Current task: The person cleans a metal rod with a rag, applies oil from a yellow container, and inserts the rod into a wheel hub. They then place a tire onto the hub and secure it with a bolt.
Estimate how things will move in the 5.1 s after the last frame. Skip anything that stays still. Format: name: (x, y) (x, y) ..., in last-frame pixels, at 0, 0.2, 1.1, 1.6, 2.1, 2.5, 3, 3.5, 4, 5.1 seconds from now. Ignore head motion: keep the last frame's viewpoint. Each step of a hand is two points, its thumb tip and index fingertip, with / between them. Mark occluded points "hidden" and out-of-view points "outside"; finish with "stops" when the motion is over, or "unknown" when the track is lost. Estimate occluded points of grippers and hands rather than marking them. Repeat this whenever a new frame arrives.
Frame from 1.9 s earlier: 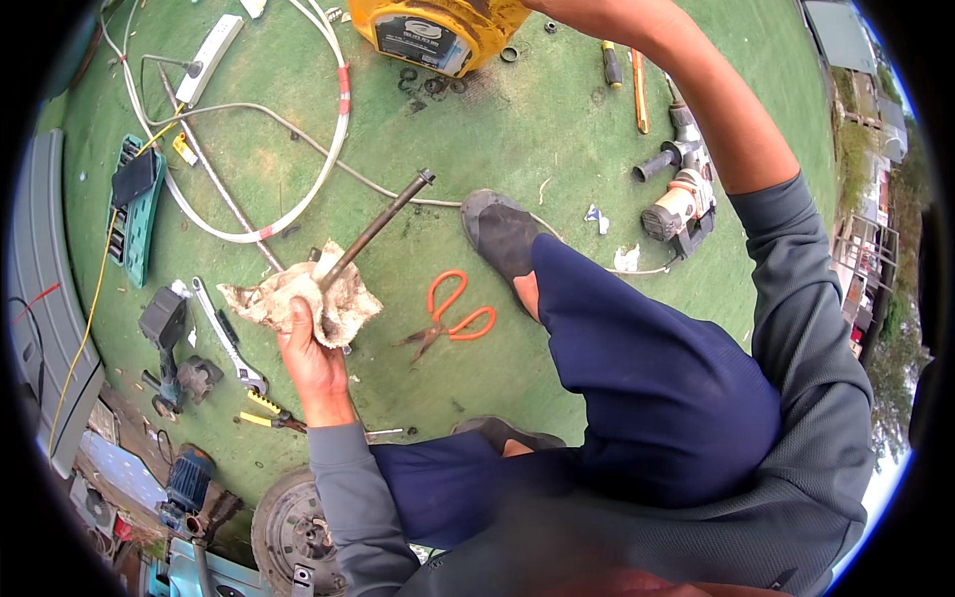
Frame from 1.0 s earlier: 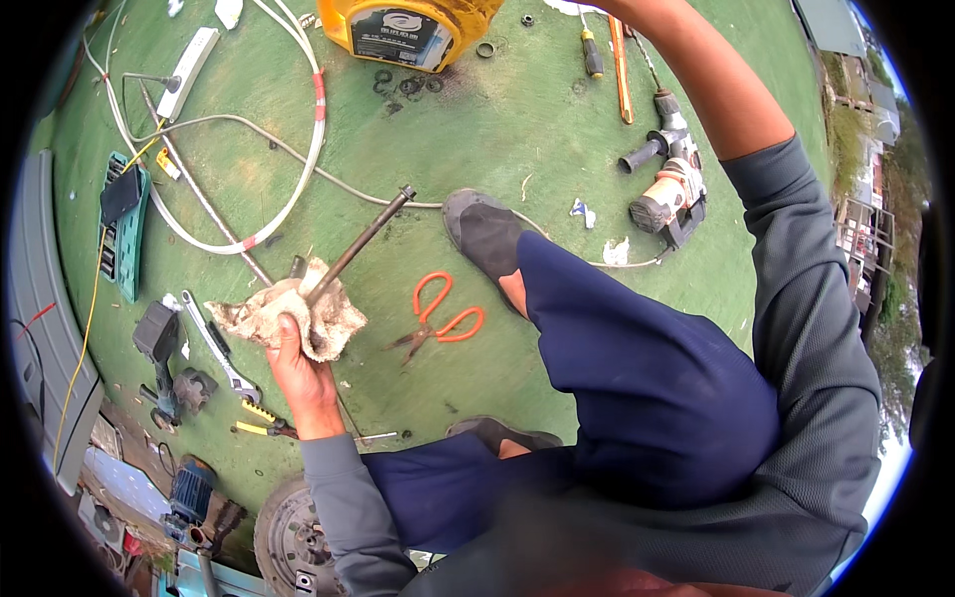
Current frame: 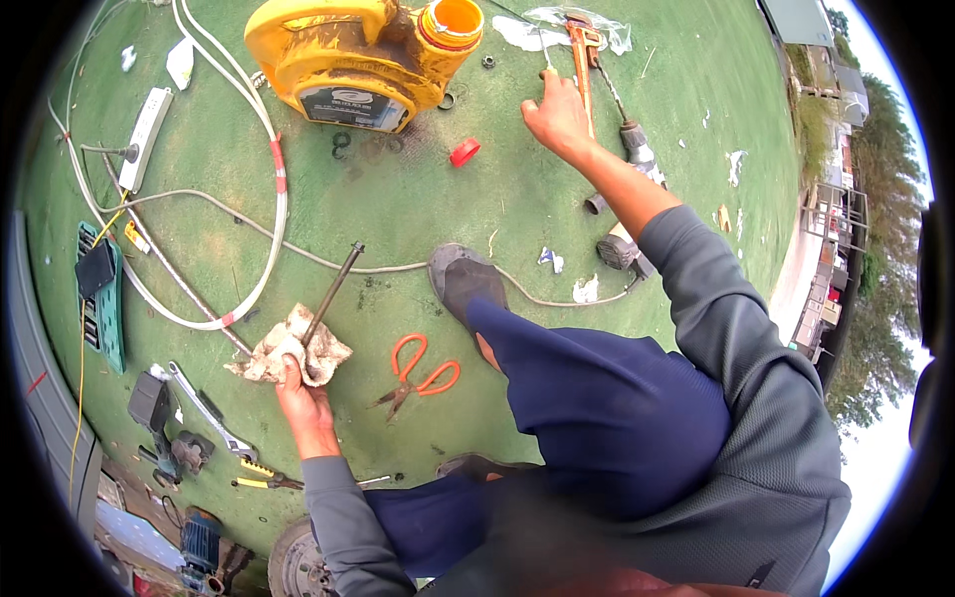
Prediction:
long metal axle rod: (333, 293) (333, 291) (338, 299) (326, 272) (301, 240) (288, 280) (364, 272) (352, 280) (363, 278) (405, 168)
dirty white rag: (291, 351) (294, 348) (297, 351) (296, 328) (277, 337) (258, 378) (303, 353) (307, 358) (314, 355) (336, 238)
yellow oil jug: (355, 63) (355, 63) (355, 63) (355, 63) (355, 63) (355, 63) (469, 81) (479, 70) stops
thin black wire: (512, 12) (512, 12) outside (709, 150) (611, 59) (479, 13) (592, 194) (523, 167) hidden (533, 304)
black and yellow screwdriver: (548, 67) (551, 90) (493, 71) (493, 71) (493, 71) (493, 71) hidden hidden hidden hidden
left hand: (284, 354)/(290, 338) (287, 349)/(294, 335) (292, 355)/(297, 344) (286, 336)/(289, 327) (266, 345)/(268, 328) (243, 387)/(237, 351) (285, 359)/(288, 327) (288, 366)/(291, 336) (295, 363)/(299, 335) (334, 232)/(337, 220)
right hand: (534, 106)/(548, 75) (546, 80)/(558, 75) (571, 68)/(572, 75) (766, 182)/(755, 178) outside outside (564, 158)/(562, 163) (501, 147)/(502, 158) (485, 114)/(486, 123) (605, 291)/(601, 297)

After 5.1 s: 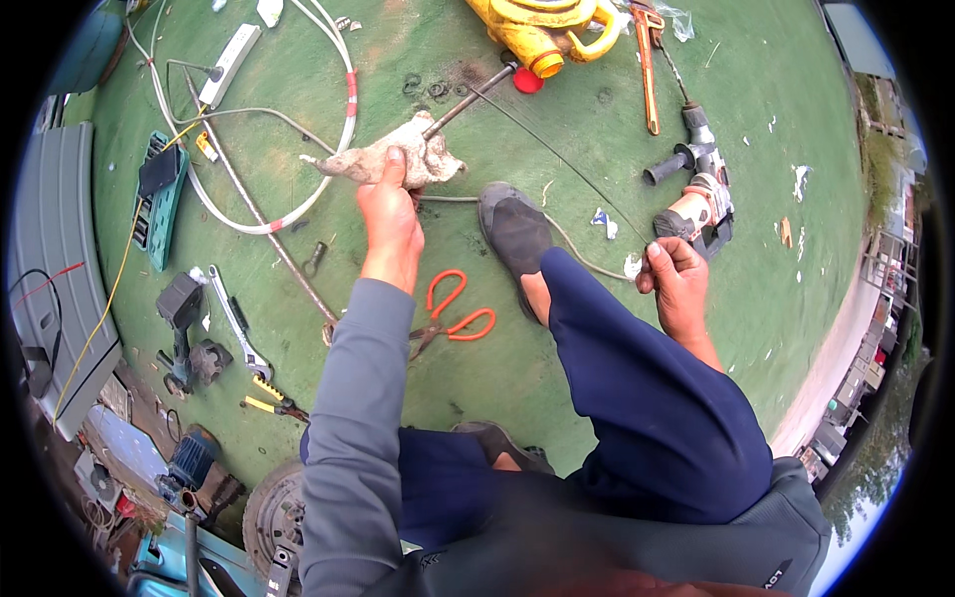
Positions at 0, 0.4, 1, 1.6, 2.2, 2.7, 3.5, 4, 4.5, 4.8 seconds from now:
long metal axle rod: (467, 100) (441, 88) (421, 95) (417, 95) (422, 93) (418, 98) (431, 98) (427, 110) (431, 122) (421, 149)
dirty white rag: (394, 155) (366, 155) (342, 159) (343, 158) (347, 154) (342, 150) (359, 165) (371, 174) (373, 185) (366, 207)
thin black wire: (555, 152) (549, 140) (513, 150) (539, 131) (529, 131) (511, 151) (533, 145) (552, 157) (594, 154) (606, 141)
left hand: (392, 147)/(398, 141) (368, 139)/(375, 128) (360, 156)/(355, 139) (372, 162)/(357, 141) (377, 165)/(361, 145) (378, 166)/(358, 144) (367, 161)/(362, 150) (364, 166)/(378, 161) (364, 176)/(379, 172) (356, 205)/(371, 199)
right hand: (653, 245)/(649, 253) (644, 222)/(640, 231) (623, 220)/(624, 228) (639, 211)/(638, 220) (628, 204)/(630, 215) (619, 218)/(622, 229) (629, 222)/(632, 234) (650, 245)/(648, 257) (664, 244)/(659, 256) (661, 223)/(655, 233)

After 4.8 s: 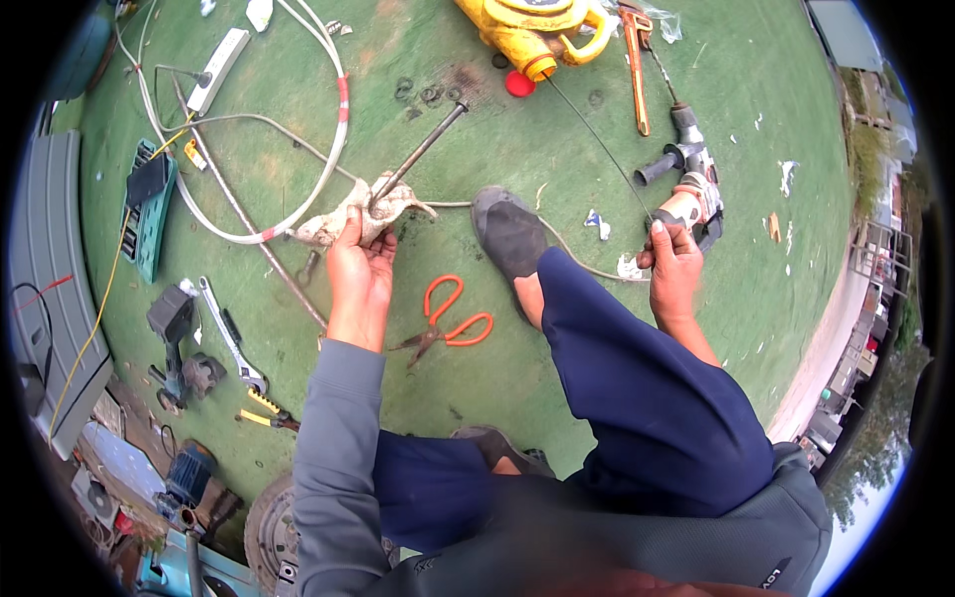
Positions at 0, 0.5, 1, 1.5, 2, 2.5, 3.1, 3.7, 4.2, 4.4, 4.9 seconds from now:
long metal axle rod: (415, 154) (416, 161) (428, 148) (460, 106) (456, 91) (435, 95) (431, 99) (431, 100) stops
dirty white rag: (360, 213) (364, 220) (372, 208) (395, 157) (391, 143) (374, 151) (368, 159) (362, 163) (359, 157) (353, 155) (350, 152)
thin black wire: (600, 143) (548, 79) (569, 108) (591, 144) (531, 166) (528, 153) (542, 138) (547, 137) (548, 143) (542, 146) (553, 137)
left hand: (351, 211)/(365, 205) (350, 217)/(367, 212) (359, 204)/(373, 197) (395, 151)/(405, 149) (390, 136)/(402, 136) (368, 144)/(383, 140) (357, 157)/(373, 151) (360, 161)/(368, 152) (374, 163)/(363, 144) (376, 165)/(361, 142) (378, 173)/(360, 148)
right hand: (656, 223)/(649, 233) (551, 81)/(550, 90) (540, 78)/(544, 89) (642, 222)/(637, 230) (626, 247)/(625, 255) (629, 238)/(628, 246) (637, 217)/(633, 225) (640, 216)/(636, 225) (628, 227)/(626, 234) (629, 227)/(626, 236) (633, 214)/(628, 224)

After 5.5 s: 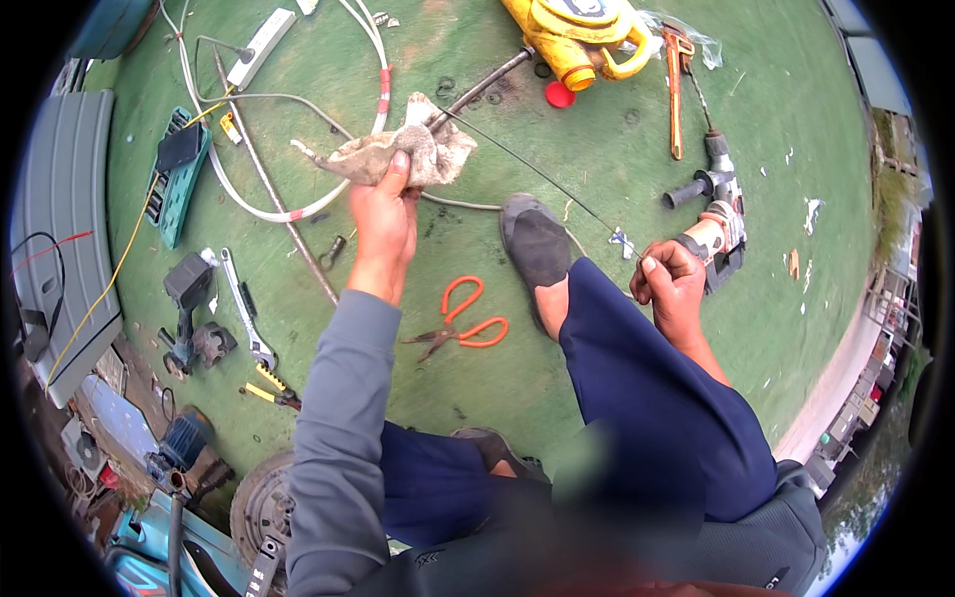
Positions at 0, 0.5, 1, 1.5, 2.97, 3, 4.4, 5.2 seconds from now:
long metal axle rod: (476, 90) (457, 99) (365, 209) (253, 226) (217, 427) (224, 436) (239, 462) (216, 495)
dirty white rag: (395, 149) (393, 161) (322, 267) (256, 306) (261, 463) (266, 470) (332, 449) (319, 458)
thin black wire: (545, 178) (597, 178) (626, 146) hidden hidden hidden hidden hidden
left hand: (398, 153)/(401, 137) (379, 158)/(395, 152) (307, 271)/(324, 260) (248, 320)/(260, 301) (257, 474)/(255, 462) (266, 481)/(264, 469) (324, 451)/(331, 442) (310, 458)/(319, 450)
right hand: (646, 257)/(646, 265) (677, 266)/(672, 276) (678, 219)/(670, 222) (548, 202)/(542, 193) (162, 381)/(169, 363) (171, 393)/(176, 374) (200, 438)/(205, 425) (162, 495)/(162, 477)

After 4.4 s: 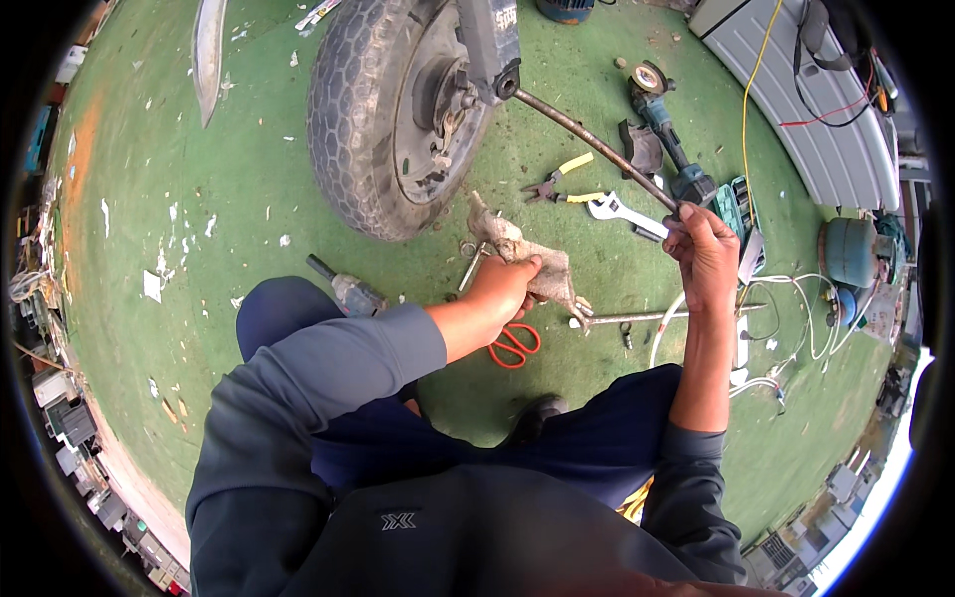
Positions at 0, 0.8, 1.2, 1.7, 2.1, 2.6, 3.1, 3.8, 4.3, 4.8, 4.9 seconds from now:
long metal axle rod: (598, 145) (624, 98) (632, 98) (612, 140) (585, 125) (592, 132) (577, 127) (597, 89) (606, 88) (578, 126) (574, 127)
dirty white rag: (527, 260) (532, 243) (543, 236) (537, 223) (531, 234) (546, 232) (542, 246) (510, 271) stops
wheel with black tire: (406, 107) (406, 107) (406, 107) (406, 107) (406, 107) (406, 107) (406, 107) (406, 107) (415, 95) (423, 94) (429, 99)
left hand: (537, 259)/(541, 276) (548, 247)/(548, 265) (557, 245)/(556, 264) (551, 230)/(553, 250) (552, 241)/(550, 261) (567, 239)/(563, 259) (557, 258)/(549, 274) (522, 222)/(518, 194) (400, 78)/(347, 22) (429, 23)/outside (469, 18)/outside
right hand: (687, 209)/(676, 206) (736, 116)/(726, 124) (747, 110)/(739, 122) (695, 208)/(701, 193) (641, 189)/(657, 165) (645, 195)/(666, 167) (635, 191)/(652, 168) (672, 116)/(674, 109) (666, 116)/(669, 108) (608, 176)/(637, 172) (608, 176)/(637, 175)

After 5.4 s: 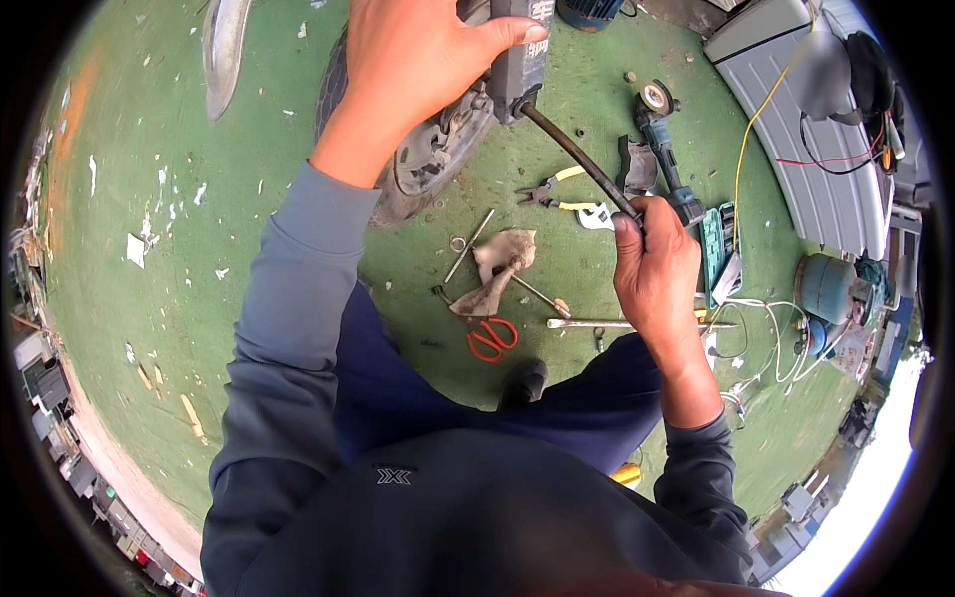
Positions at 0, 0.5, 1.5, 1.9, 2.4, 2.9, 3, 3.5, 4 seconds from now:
long metal axle rod: (583, 161) (594, 153) (594, 150) (594, 152) (623, 177) (604, 173) (597, 164) stops
wheel with black tire: (415, 131) (368, 105) (386, 122) (383, 126) (382, 116) (401, 113) (404, 110) (412, 108) (416, 105)
left hand: (464, 30)/outside (490, 11)/outside (491, 37)/outside (544, 51)/(529, 23) outside (554, 14)/outside (567, 25)/outside (540, 36)/outside (519, 28)/outside
right hand: (616, 214)/(635, 210) (634, 212)/(652, 218) (636, 207)/(652, 236) (635, 206)/(653, 230) (690, 254)/(685, 298) (643, 250)/(660, 242) (632, 229)/(651, 224) (648, 235)/(658, 252) (631, 207)/(639, 223)

